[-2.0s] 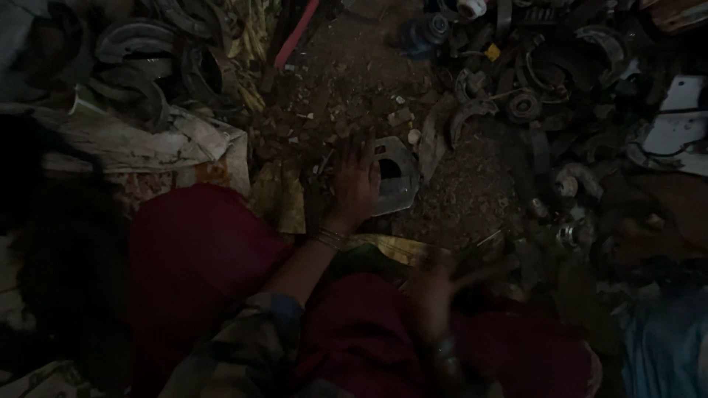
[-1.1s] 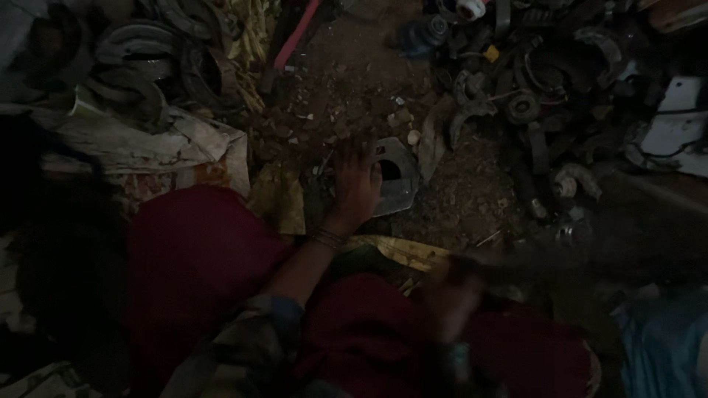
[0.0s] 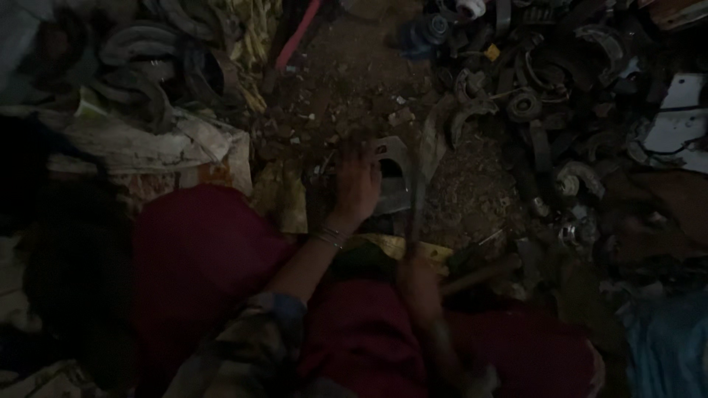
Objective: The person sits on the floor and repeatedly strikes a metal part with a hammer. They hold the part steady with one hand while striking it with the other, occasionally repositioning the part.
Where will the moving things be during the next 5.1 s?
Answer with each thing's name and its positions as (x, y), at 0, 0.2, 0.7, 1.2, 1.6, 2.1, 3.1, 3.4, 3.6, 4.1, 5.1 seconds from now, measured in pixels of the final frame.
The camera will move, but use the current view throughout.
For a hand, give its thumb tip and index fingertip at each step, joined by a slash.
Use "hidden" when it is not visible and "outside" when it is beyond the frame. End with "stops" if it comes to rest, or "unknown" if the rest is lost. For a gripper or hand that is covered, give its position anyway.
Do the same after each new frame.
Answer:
long curved machete-like blade: (418, 193) (555, 183) (566, 208) (580, 260) (530, 186) (552, 193) (584, 237) (440, 205) (586, 264) (576, 248) (450, 206)
left hand: (378, 169)/(373, 138) (379, 166)/(371, 140) (381, 167)/(374, 136) (378, 168)/(372, 138) (377, 166)/(369, 135) (378, 166)/(371, 138) (379, 172)/(372, 140) (377, 169)/(371, 137) (376, 171)/(371, 140) (377, 169)/(372, 140) (406, 181)/(394, 182)
right hand: (405, 260)/(413, 257) (448, 268)/(461, 264) (441, 266)/(458, 260) (445, 263)/(462, 257) (442, 260)/(469, 252) (443, 264)/(456, 259) (452, 268)/(474, 258) (416, 261)/(433, 249) (448, 263)/(464, 254) (444, 259)/(457, 257) (421, 255)/(428, 244)

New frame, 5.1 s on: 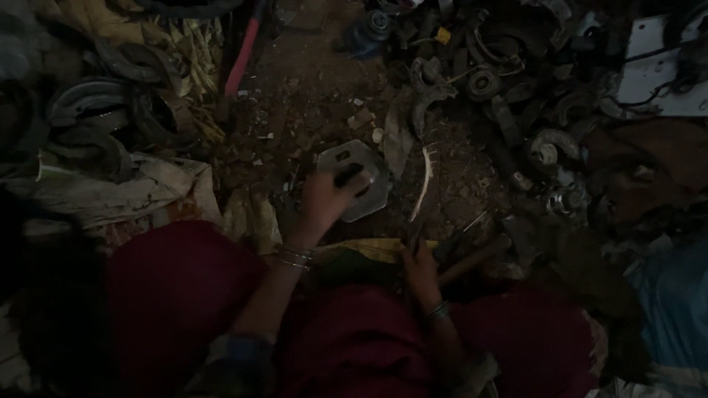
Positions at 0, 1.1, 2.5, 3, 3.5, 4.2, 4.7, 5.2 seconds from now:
long curved machete-like blade: (425, 193) (423, 194) (547, 218) (584, 231) (598, 240) (402, 189) (406, 190) (416, 187)
small curved metal brake shoe: (352, 177) (372, 184) (378, 181) (376, 178) (374, 179) (366, 178) (368, 179) (369, 173)
left hand: (366, 177)/(356, 180) (372, 176)/(371, 175) (379, 177)/(357, 194) (380, 174)/(351, 195) (379, 179)/(350, 197) (373, 181)/(362, 188) (375, 178)/(361, 195) (368, 176)/(354, 193)
right hand: (404, 247)/(410, 234) (401, 244)/(406, 232) (435, 258)/(457, 245) (454, 255)/(475, 246) (460, 259)/(481, 252) (403, 255)/(418, 238) (406, 254)/(416, 242) (417, 255)/(420, 253)

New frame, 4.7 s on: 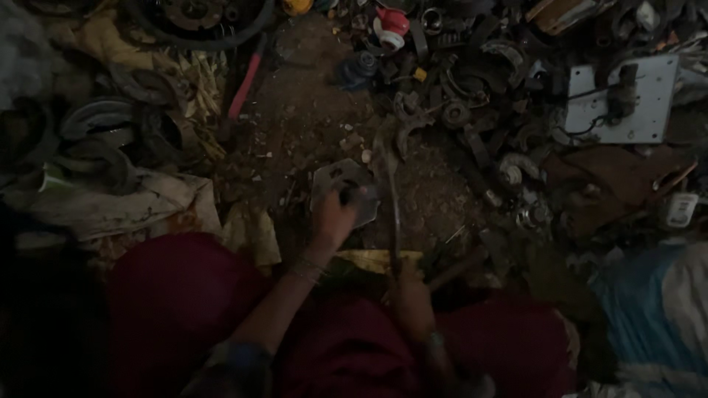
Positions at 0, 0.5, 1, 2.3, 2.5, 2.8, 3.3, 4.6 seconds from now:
long curved machete-like blade: (394, 205) (403, 203) (393, 202) (412, 194) (405, 197) (417, 198) (412, 198) (362, 203)
small curved metal brake shoe: (356, 193) (358, 189) (355, 191) (362, 195) (362, 196) (362, 198) (358, 196) (327, 184)
left hand: (363, 193)/(351, 210) (356, 192)/(343, 209) (361, 190)/(353, 211) (360, 235)/(347, 178) (366, 239)/(350, 178) (352, 238)/(351, 180) (368, 234)/(357, 194) (312, 154)/(303, 194)
right hand: (397, 269)/(406, 257) (407, 272)/(411, 270) (398, 269)/(400, 262) (389, 267)/(408, 252) (395, 272)/(407, 260) (392, 269)/(401, 259) (391, 257)/(400, 245) (373, 267)/(378, 246)

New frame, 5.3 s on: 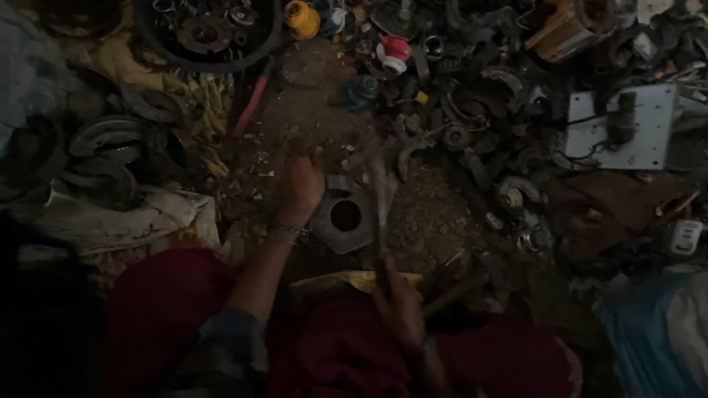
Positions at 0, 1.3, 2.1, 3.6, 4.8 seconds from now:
long curved machete-like blade: (382, 212) (534, 246) (410, 173) (375, 203) (495, 174)
small curved metal brake shoe: (330, 193) (336, 180) (341, 178) (346, 183) (343, 188)
left hand: (322, 148)/(312, 175) (330, 153)/(319, 185) (331, 163)/(325, 181) (335, 168)/(329, 189) (335, 165)/(327, 189)
right hand: (375, 284)/(389, 252) (401, 254)/(413, 244) (386, 245)/(402, 231) (372, 248)/(389, 241) (410, 242)/(421, 236)

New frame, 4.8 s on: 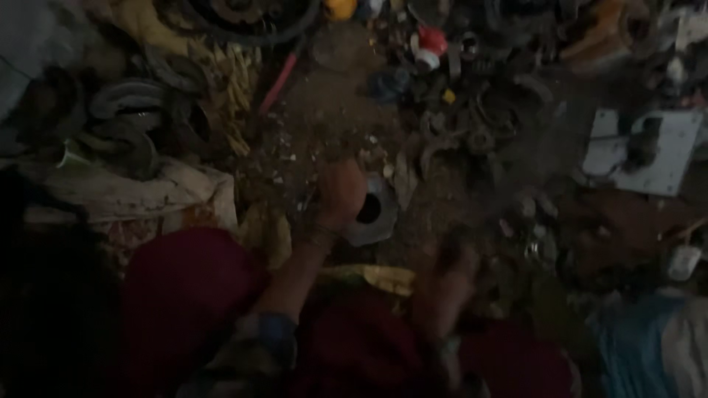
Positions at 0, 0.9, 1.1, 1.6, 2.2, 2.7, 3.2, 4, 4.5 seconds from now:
long curved machete-like blade: (525, 188) (417, 193) (564, 198) (528, 184) (604, 260) (584, 221) (515, 158) hidden hidden
left hand: (361, 160)/(350, 183) (355, 152)/(347, 178) (360, 159)/(349, 181) (360, 155)/(349, 182) (363, 154)/(349, 181) (361, 153)/(349, 177) (360, 153)/(347, 180) (359, 151)/(351, 181) (348, 143)/(340, 176)
right hand: (432, 245)/(442, 240) (408, 240)/(410, 237) (467, 247)/(476, 237) (439, 239)/(457, 231) (443, 247)/(457, 240) (461, 247)/(471, 241) (434, 230)/(469, 231) (397, 257)/(411, 245) (414, 249)/(424, 243)

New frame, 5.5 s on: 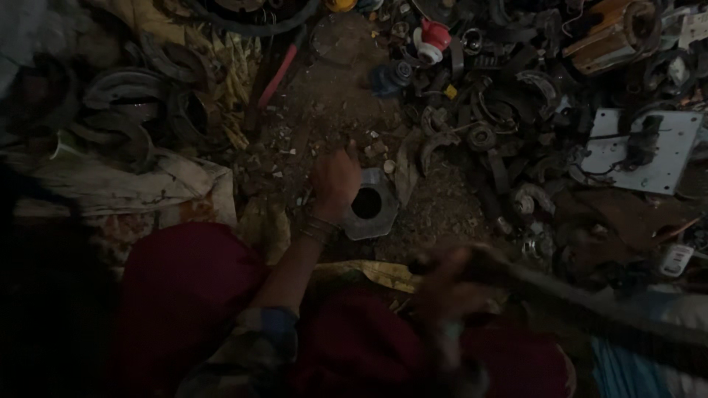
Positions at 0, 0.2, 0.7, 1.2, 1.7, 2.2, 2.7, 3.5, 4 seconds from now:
long curved machete-like blade: (586, 312) (403, 194) (392, 186) (386, 191) (406, 194) (408, 209) (409, 223) (396, 223) (420, 214)
small curved metal brake shoe: (364, 176) (361, 174) (363, 174) (362, 176) (362, 177) (355, 171) (363, 186) (369, 224) (376, 231)
left hand: (354, 146)/(344, 178) (357, 144)/(344, 177) (357, 141)/(346, 171) (351, 148)/(341, 177) (353, 151)/(340, 181) (349, 141)/(337, 174) (363, 159)/(335, 189) (368, 201)/(343, 230) (376, 212)/(346, 238)
right hand: (438, 249)/(446, 243) (388, 238)/(404, 237) (384, 245)/(403, 243) (402, 242)/(418, 237) (392, 248)/(407, 242) (408, 250)/(416, 243) (388, 282)/(391, 280) (385, 289)/(391, 280) (400, 298)/(410, 289)

